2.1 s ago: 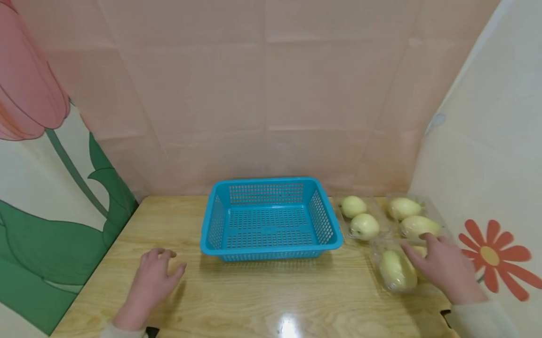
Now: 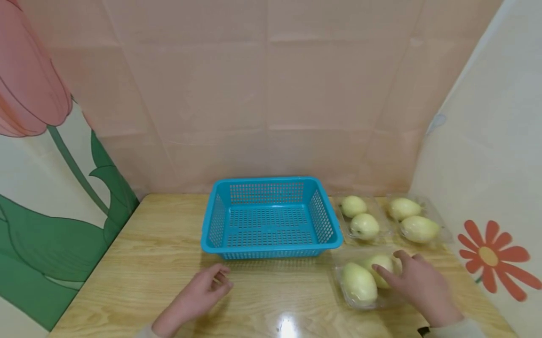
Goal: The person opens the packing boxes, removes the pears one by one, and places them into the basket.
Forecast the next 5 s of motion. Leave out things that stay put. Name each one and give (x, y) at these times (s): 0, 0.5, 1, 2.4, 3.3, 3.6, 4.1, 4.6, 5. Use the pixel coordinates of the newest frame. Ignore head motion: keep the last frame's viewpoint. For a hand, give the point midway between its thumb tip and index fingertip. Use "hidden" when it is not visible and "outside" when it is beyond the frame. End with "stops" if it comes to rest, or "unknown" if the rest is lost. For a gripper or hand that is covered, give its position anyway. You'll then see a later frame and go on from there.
clear plastic clamshell box: (369, 279) (337, 281) (321, 283) (286, 285) stops
pale yellow pear: (381, 270) (348, 271) (331, 273) (298, 276) stops
pale yellow pear: (359, 284) (326, 286) (310, 287) (271, 287) (268, 286) (267, 285) (265, 281) (268, 282) (270, 283)
left hand: (241, 280) (250, 277) (250, 270) (260, 294) (266, 320) (266, 318) (263, 315) stops
right hand: (396, 261) (364, 265) (347, 266) (311, 284) (288, 316) (281, 313) (270, 308) stops

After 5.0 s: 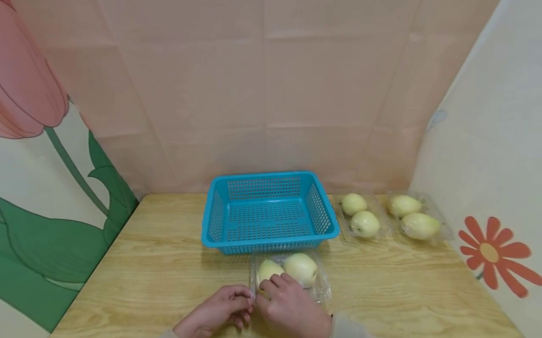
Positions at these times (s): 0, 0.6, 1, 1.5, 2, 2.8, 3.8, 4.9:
left hand: (264, 304) (264, 306) (265, 309) (266, 308) (265, 308) (266, 306) (253, 310) (252, 311)
right hand: (271, 301) (268, 301) (271, 300) (267, 299) (266, 303) (268, 297) (312, 292) (313, 281)

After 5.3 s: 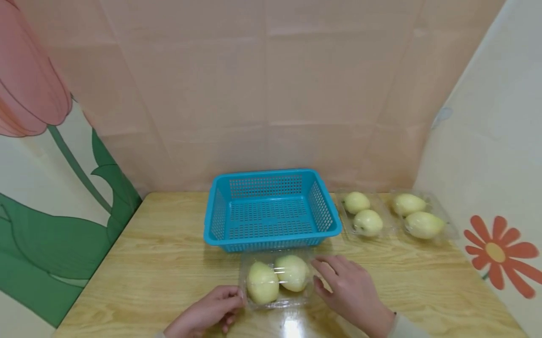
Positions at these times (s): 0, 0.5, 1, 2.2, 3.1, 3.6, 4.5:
pale yellow pear: (292, 272) (292, 272) (292, 272) (291, 273) (292, 272) (299, 278) (319, 234)
right hand: (325, 268) (323, 248) (323, 271) (303, 277) (303, 274) (312, 279) (329, 236)

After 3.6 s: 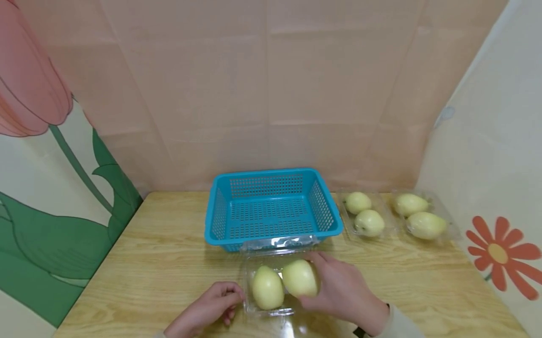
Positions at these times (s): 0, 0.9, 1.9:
pale yellow pear: (300, 279) (319, 234) (291, 183)
right hand: (312, 280) (329, 237) (303, 182)

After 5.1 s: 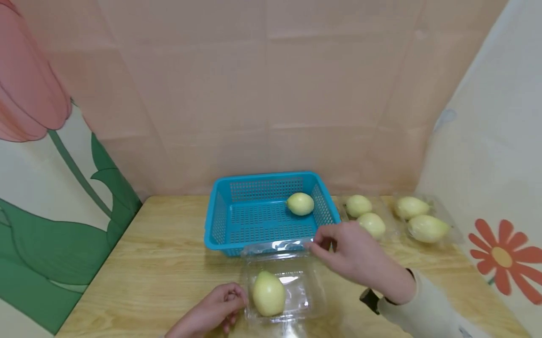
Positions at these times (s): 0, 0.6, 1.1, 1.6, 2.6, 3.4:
pale yellow pear: (268, 294) (268, 294) (265, 294) (263, 293) (278, 286) (308, 196)
right hand: (319, 251) (286, 288) (275, 293) (271, 296) (284, 284) (316, 197)

